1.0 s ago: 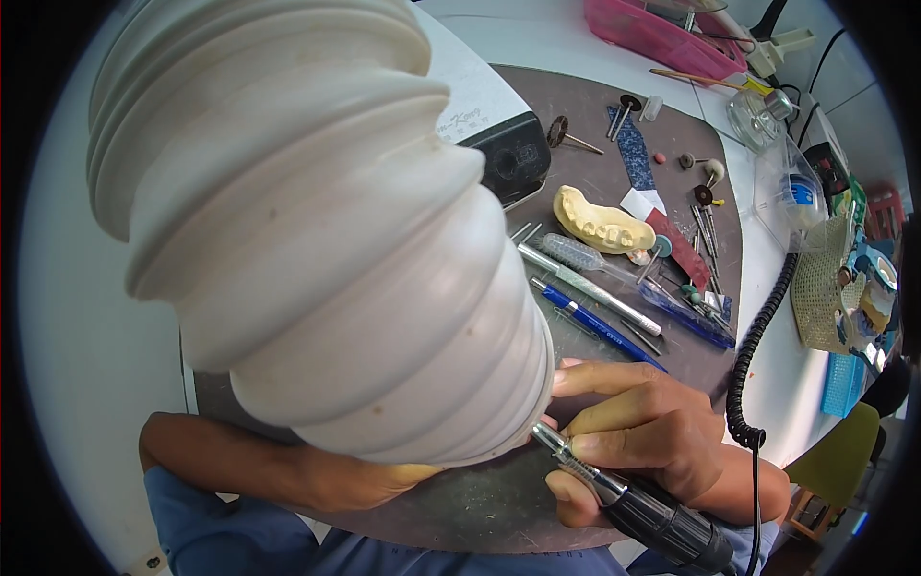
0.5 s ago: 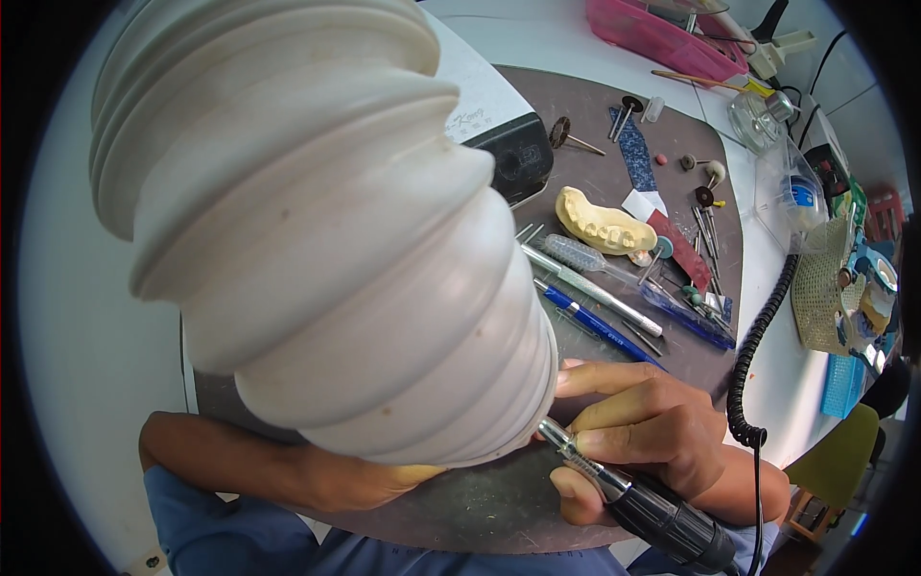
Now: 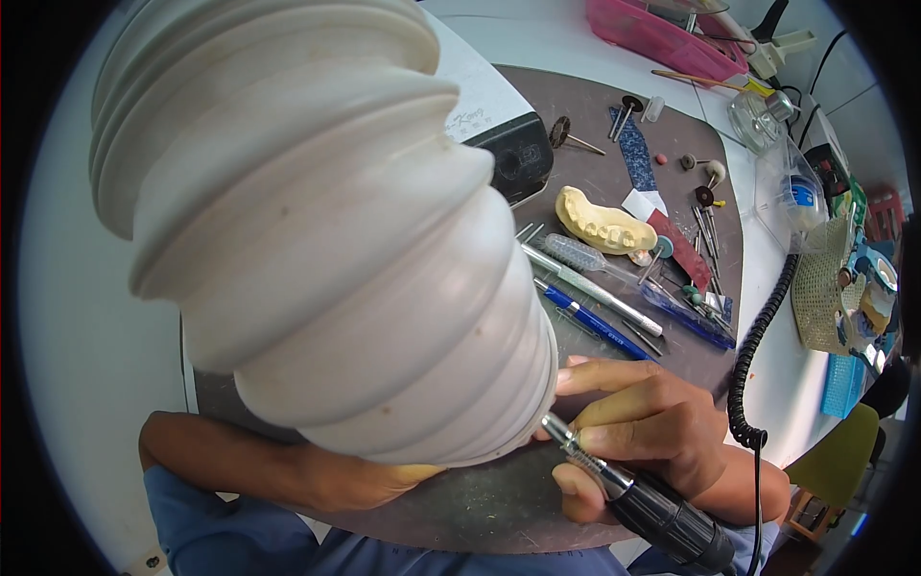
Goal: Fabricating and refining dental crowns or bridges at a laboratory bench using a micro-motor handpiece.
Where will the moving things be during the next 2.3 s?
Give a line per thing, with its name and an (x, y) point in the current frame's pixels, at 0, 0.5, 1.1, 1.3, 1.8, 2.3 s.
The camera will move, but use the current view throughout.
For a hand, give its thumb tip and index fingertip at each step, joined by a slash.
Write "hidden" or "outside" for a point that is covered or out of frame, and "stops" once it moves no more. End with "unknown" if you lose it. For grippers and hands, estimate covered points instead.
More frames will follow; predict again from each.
left hand: (467, 438)/(488, 422) (460, 418)/(485, 387) (440, 423)/(465, 387) (449, 426)/(472, 389) (477, 430)/(492, 375) (480, 421)/(506, 393)

